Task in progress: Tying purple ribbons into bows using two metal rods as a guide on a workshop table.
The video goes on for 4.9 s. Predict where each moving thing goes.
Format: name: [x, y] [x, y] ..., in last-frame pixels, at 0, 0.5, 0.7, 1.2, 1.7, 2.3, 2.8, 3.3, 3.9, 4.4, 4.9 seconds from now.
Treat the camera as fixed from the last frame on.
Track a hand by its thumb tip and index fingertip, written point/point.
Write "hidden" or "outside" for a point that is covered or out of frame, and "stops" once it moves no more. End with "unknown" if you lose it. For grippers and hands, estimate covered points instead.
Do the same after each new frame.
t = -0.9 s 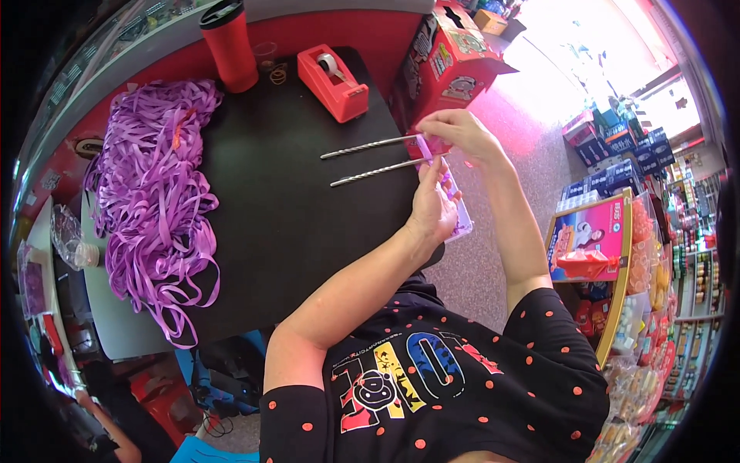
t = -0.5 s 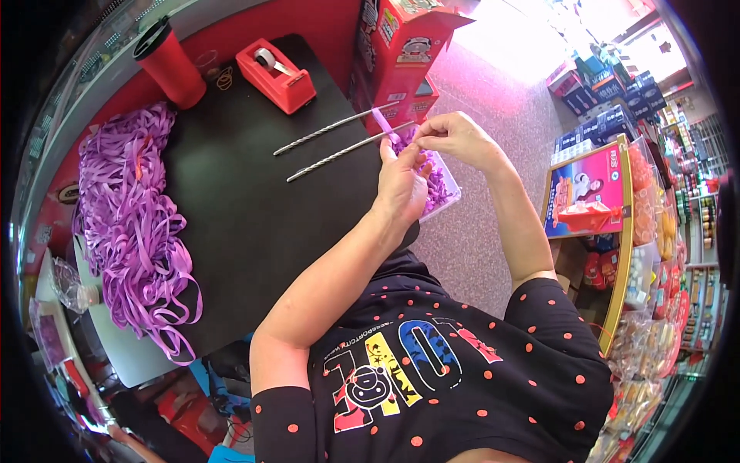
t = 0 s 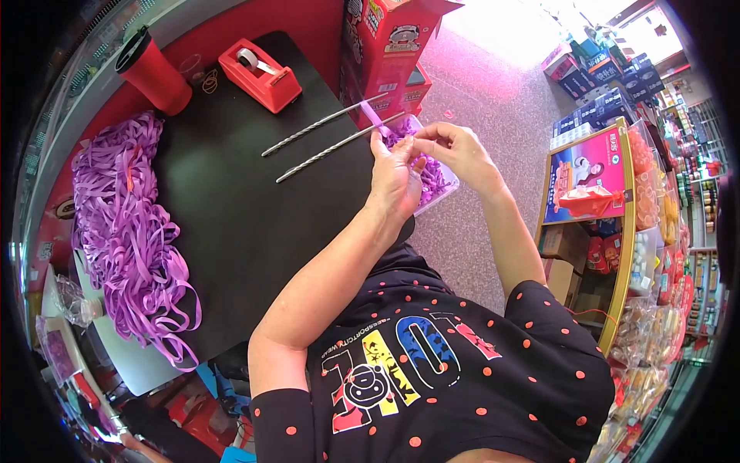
left hand: [412, 136]/[377, 125] [415, 136]/[378, 128] [412, 133]/[383, 124] [411, 136]/[382, 126] [409, 138]/[381, 125] [409, 145]/[380, 137] [406, 146]/[378, 138] [407, 147]/[377, 129] [400, 149]/[380, 126] [392, 144]/[383, 121] [389, 143]/[385, 125]
right hand: [421, 142]/[420, 137] [378, 106]/[378, 110] [374, 110]/[379, 115] [374, 115]/[382, 115] [372, 118]/[381, 112] [367, 117]/[355, 120] [372, 119]/[366, 125] [379, 108]/[384, 114] [384, 106]/[379, 116] [377, 116]/[373, 122] [362, 128]/[356, 136]

